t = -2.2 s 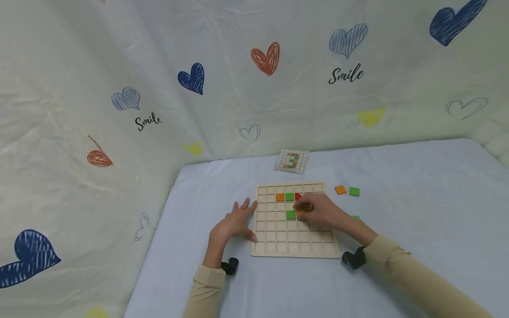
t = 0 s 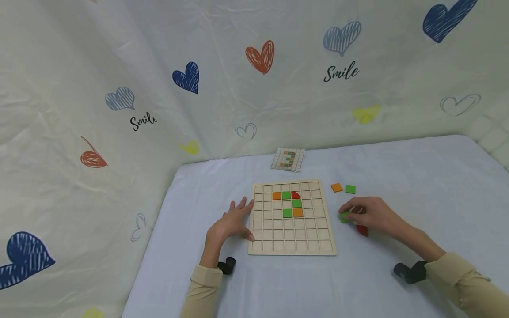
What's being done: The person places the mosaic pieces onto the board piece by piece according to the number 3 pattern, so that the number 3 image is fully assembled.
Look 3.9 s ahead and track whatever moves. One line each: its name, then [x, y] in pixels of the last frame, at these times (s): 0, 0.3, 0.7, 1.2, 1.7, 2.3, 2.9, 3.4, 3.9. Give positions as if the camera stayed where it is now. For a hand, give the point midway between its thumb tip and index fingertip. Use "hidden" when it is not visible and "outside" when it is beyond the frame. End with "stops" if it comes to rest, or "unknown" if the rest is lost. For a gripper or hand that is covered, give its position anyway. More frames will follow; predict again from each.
green square tile: [344, 217] [342, 216] [333, 218] [325, 217] [307, 219] [299, 222] stops
right hand: [350, 217] [348, 215] [340, 217] [334, 217] [316, 221] [308, 224] [307, 225] [316, 217] [342, 204]

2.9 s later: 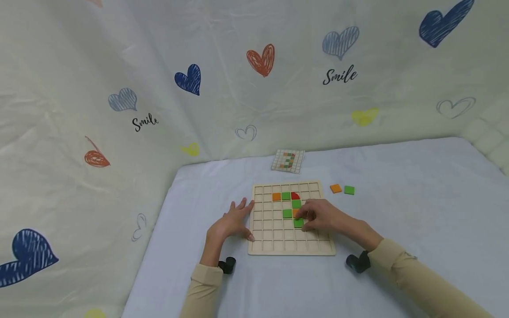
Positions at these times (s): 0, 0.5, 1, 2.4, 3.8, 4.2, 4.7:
red quarter-circle tile: [361, 231] [361, 231] [361, 231] [361, 232] [311, 234] [301, 234] [300, 234]
right hand: [306, 225] [315, 218] [341, 205] [369, 236] [318, 232] [306, 233] [304, 235]

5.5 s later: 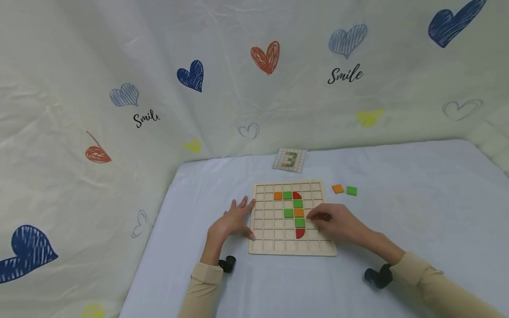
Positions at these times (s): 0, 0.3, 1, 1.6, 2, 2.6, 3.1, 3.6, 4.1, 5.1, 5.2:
green square tile: [352, 191] [352, 191] [352, 190] [349, 193] [339, 199] [325, 208] [307, 220] [291, 232] stops
right hand: [319, 222] [331, 212] [358, 189] [358, 191] [349, 197] [335, 209] [316, 222] [299, 234] [298, 236] [338, 198] [340, 195]

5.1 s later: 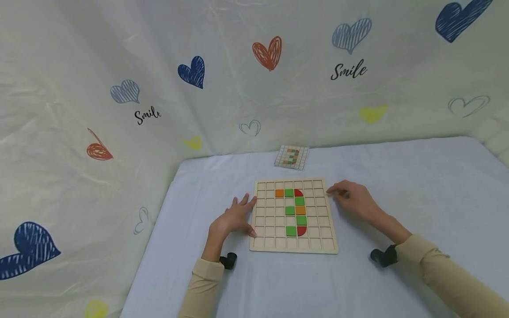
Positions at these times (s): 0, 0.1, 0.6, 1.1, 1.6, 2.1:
orange square tile: hidden hidden [340, 188] [344, 194] [333, 203] [310, 215]
right hand: [341, 195] [343, 192] [346, 188] [349, 195] [339, 205] [318, 216]

